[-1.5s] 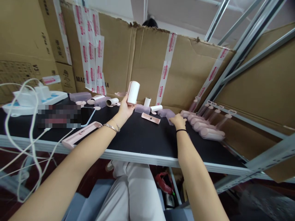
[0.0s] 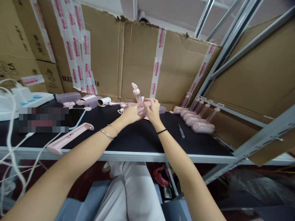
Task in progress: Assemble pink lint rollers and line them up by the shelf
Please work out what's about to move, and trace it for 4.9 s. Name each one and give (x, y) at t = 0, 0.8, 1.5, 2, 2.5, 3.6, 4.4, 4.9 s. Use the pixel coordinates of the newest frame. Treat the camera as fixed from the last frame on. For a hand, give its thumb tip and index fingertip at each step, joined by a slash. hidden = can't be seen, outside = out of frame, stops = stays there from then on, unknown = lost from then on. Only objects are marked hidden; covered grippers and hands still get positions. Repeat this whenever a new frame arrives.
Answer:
pink lint roller with handle: (142, 108) (186, 114) (172, 115) hidden hidden (177, 116) stops
pink roller cover: (146, 108) (186, 116) (171, 116) hidden hidden (177, 117) stops
white adhesive roll: (150, 107) (150, 107) (150, 107) (150, 107) (150, 107) (146, 103) (148, 115) (146, 115)
purple roller cover: (161, 109) (161, 109) (161, 109) (161, 109) hidden (137, 108) stops
purple roller cover: (135, 107) (135, 107) (135, 107) (135, 108) (130, 107) (118, 111) stops
small pink end cap: hidden hidden hidden hidden hidden (143, 117) (139, 116) (136, 115)
left hand: (144, 116)/(140, 107) (143, 112)/(142, 104) (142, 113)/(143, 108) (139, 116)/(140, 112) (132, 112)/(135, 108) (139, 112)/(139, 106) (136, 119)/(136, 120) (136, 113)/(137, 112)
right hand: (144, 104)/(144, 101) (193, 104)/(193, 105) (173, 105)/(175, 102) unknown

